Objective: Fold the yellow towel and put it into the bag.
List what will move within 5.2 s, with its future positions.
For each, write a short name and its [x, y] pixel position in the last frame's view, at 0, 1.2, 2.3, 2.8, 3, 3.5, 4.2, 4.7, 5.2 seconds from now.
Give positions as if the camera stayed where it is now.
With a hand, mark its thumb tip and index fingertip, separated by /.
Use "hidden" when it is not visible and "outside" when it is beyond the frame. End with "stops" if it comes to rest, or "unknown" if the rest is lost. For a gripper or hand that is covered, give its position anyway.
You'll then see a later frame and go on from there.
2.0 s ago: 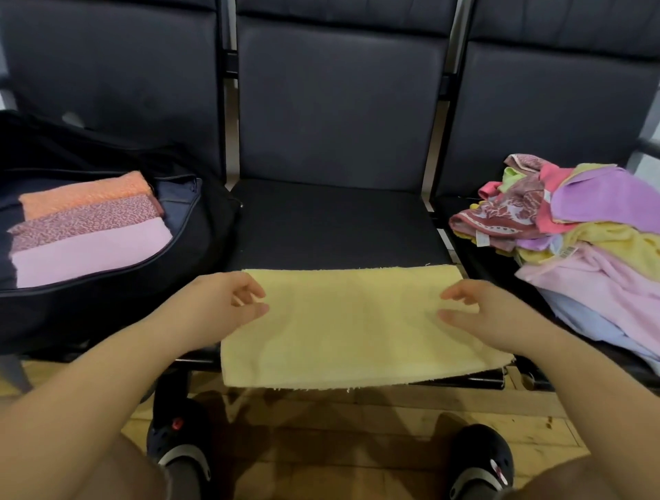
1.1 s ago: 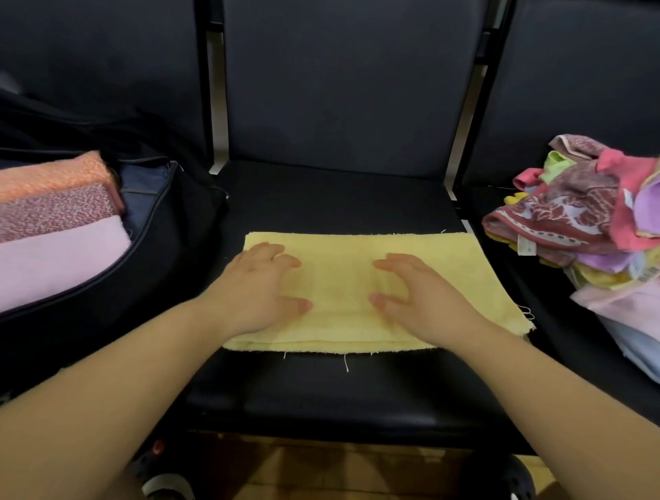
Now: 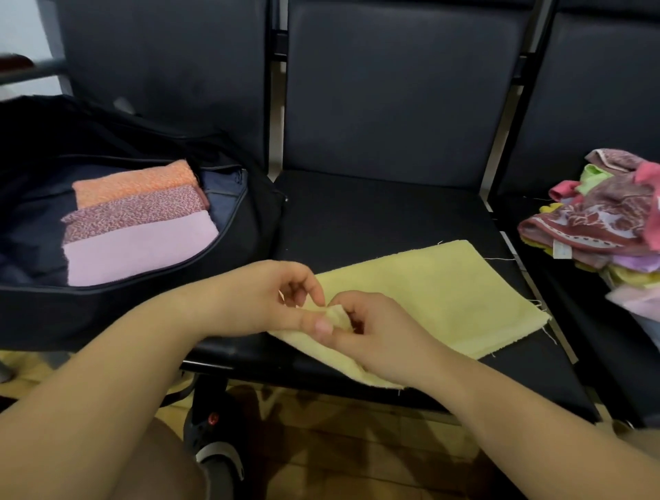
yellow towel: [412, 307] [457, 318] [402, 305] [395, 306] [398, 314] [393, 313] [330, 270] [221, 215] [134, 211]
left hand: [334, 328]/[330, 308] [420, 308]/[407, 296] [353, 248]/[341, 277] [370, 283]/[341, 271] [372, 300]/[337, 297] [370, 253]/[354, 259] [304, 176]/[298, 202] [159, 132]/[149, 180] [44, 145]/[60, 191]
right hand: [304, 326]/[334, 335] [502, 306]/[511, 291] [459, 291]/[463, 297] [456, 281]/[448, 270] [451, 283]/[440, 276] [428, 283]/[420, 294] [339, 267]/[350, 272] [247, 202]/[284, 215] [152, 193]/[194, 189]

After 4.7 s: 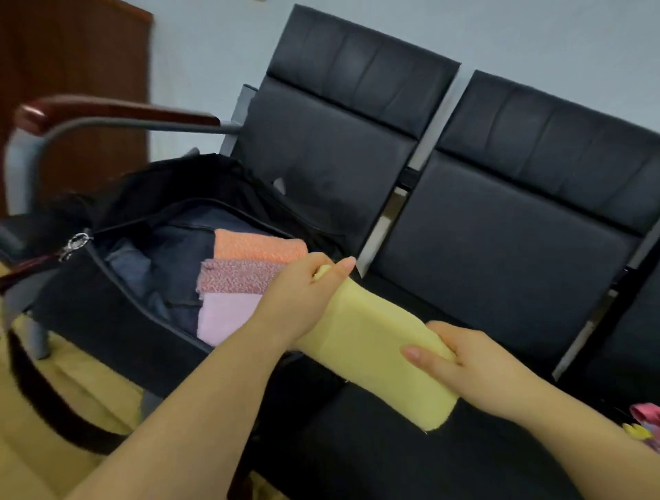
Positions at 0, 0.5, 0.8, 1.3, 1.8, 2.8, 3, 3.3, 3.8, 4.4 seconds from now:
yellow towel: [373, 345] [291, 302] [287, 300] [272, 291] [256, 230] [263, 225] [256, 225] stops
left hand: [351, 258]/[323, 288] [257, 228]/[239, 258] [287, 233]/[273, 247] [274, 219]/[243, 236] [221, 215]/[220, 201] [235, 209]/[221, 189] [259, 232]/[234, 215] [254, 235]/[234, 214] [390, 306]/[391, 270] outside
right hand: [404, 346]/[416, 360] [312, 293]/[337, 296] [289, 312]/[310, 300] [302, 312]/[304, 301] [284, 232]/[290, 231] [286, 218]/[302, 210] [274, 221]/[284, 223] [270, 234]/[283, 225] [413, 337]/[398, 302] outside

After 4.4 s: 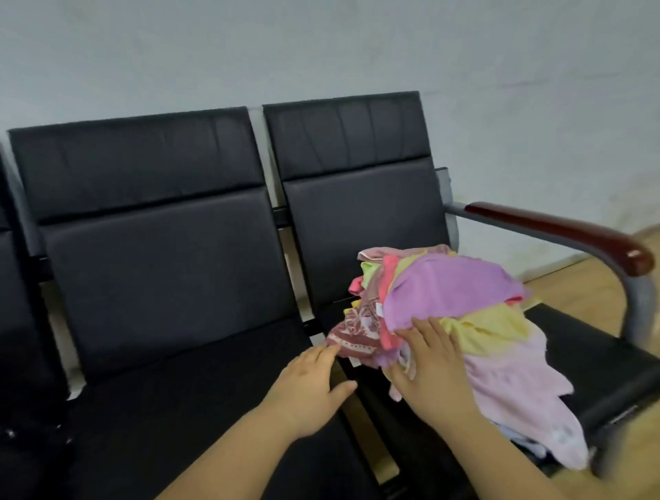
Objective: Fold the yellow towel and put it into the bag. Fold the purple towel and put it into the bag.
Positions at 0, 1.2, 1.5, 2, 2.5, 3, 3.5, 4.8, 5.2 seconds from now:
purple towel: [450, 287] [461, 276] [460, 278] [446, 311] [441, 331] [381, 405] outside outside outside
left hand: [357, 374]/[343, 331] [391, 280]/[392, 285] [409, 283]/[412, 280] [433, 343]/[453, 335] [438, 323]/[448, 325] [253, 429]/[260, 428] outside outside outside
right hand: [392, 367]/[398, 348] [409, 298]/[412, 309] [447, 296]/[443, 303] [449, 301]/[463, 285] [441, 301]/[448, 296] [251, 451]/[241, 426] outside/[233, 492] outside outside

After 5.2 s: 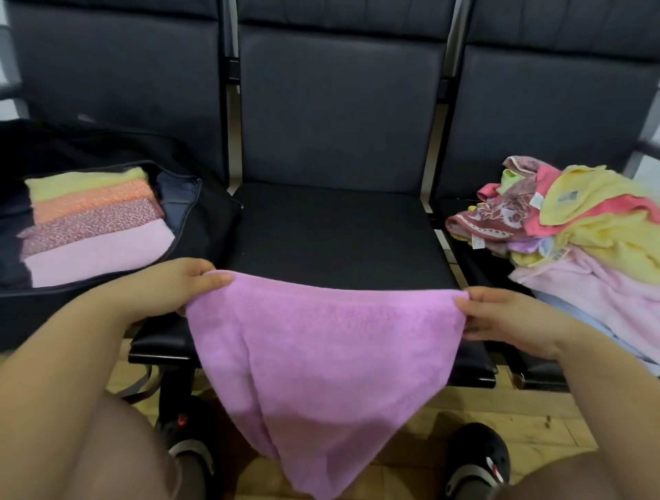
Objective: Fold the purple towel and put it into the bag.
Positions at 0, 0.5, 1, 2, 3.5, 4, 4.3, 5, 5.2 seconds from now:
purple towel: [328, 373] [352, 368] [349, 337] [345, 272] [351, 301] [349, 313] [353, 313] [352, 336] [354, 316]
left hand: [250, 288]/[218, 299] [229, 299]/[217, 303] [295, 252]/[275, 233] [318, 213]/[300, 192] [265, 275]/[256, 277] [252, 278]/[257, 253] [242, 271]/[238, 279] [232, 202]/[212, 238] [243, 213]/[229, 244]
right hand: [449, 303]/[438, 311] [473, 281]/[484, 300] [402, 259]/[425, 233] [376, 218]/[391, 204] [447, 297]/[455, 299] [453, 299]/[437, 282] [455, 299]/[457, 300] [490, 225]/[476, 240] [474, 233]/[487, 259]

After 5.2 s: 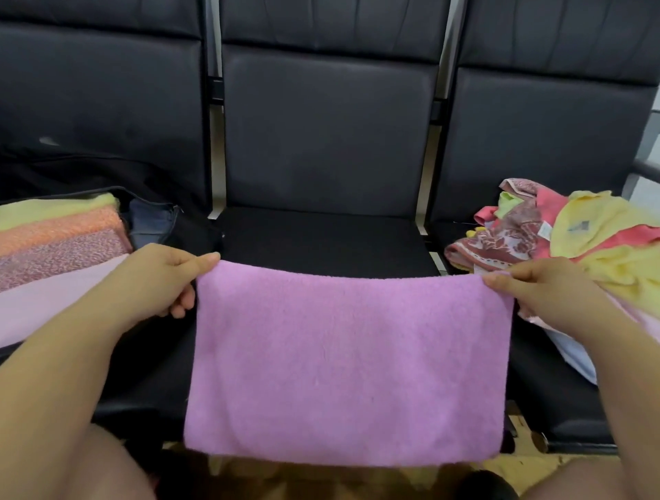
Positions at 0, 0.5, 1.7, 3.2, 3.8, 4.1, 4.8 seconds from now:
purple towel: [349, 366] [343, 356] [343, 307] [344, 319] [346, 310] [350, 283] [337, 343]
left hand: [218, 251]/[202, 288] [292, 293]/[260, 243] [235, 352]/[208, 358] [247, 391]/[203, 405] [223, 357]/[225, 339] [167, 221]/[191, 210] [191, 229]/[206, 211]
right hand: [483, 272]/[498, 301] [403, 285]/[424, 244] [465, 364]/[479, 364] [478, 385]/[486, 384] [483, 355]/[478, 349] [523, 227]/[511, 230] [484, 236]/[480, 222]

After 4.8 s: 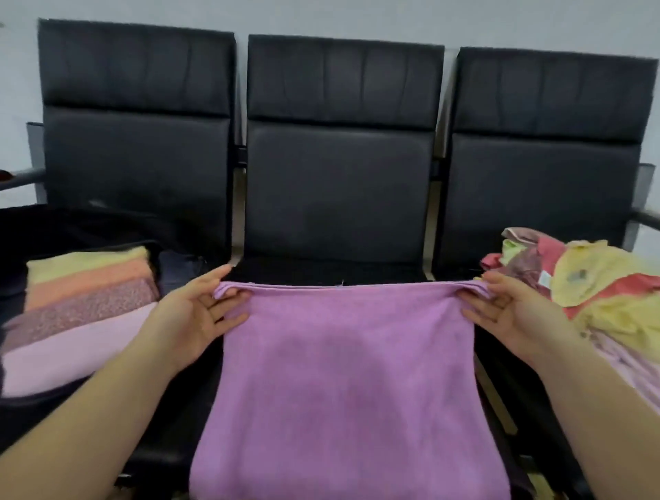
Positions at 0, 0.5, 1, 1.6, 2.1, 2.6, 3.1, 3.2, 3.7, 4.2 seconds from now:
purple towel: [349, 392] [346, 341] [346, 357] [333, 362] [330, 365] [310, 384] [391, 359] [400, 354] [389, 379] [391, 375]
left hand: [218, 282]/[232, 266] [240, 275]/[251, 258] [221, 329]/[234, 331] [230, 410]/[228, 385] [230, 378]/[235, 372] [244, 370]/[237, 360] [346, 283]/[349, 287] [369, 278]/[373, 282] [340, 367]/[328, 361] [347, 418]/[349, 390]
right hand: [485, 287]/[479, 273] [459, 275]/[451, 264] [465, 332]/[454, 342] [370, 389]/[363, 388] [218, 396]/[236, 384] [308, 366]/[315, 374] [431, 335]/[445, 340] [445, 333]/[460, 337] [445, 367]/[452, 372] [406, 422]/[406, 395]

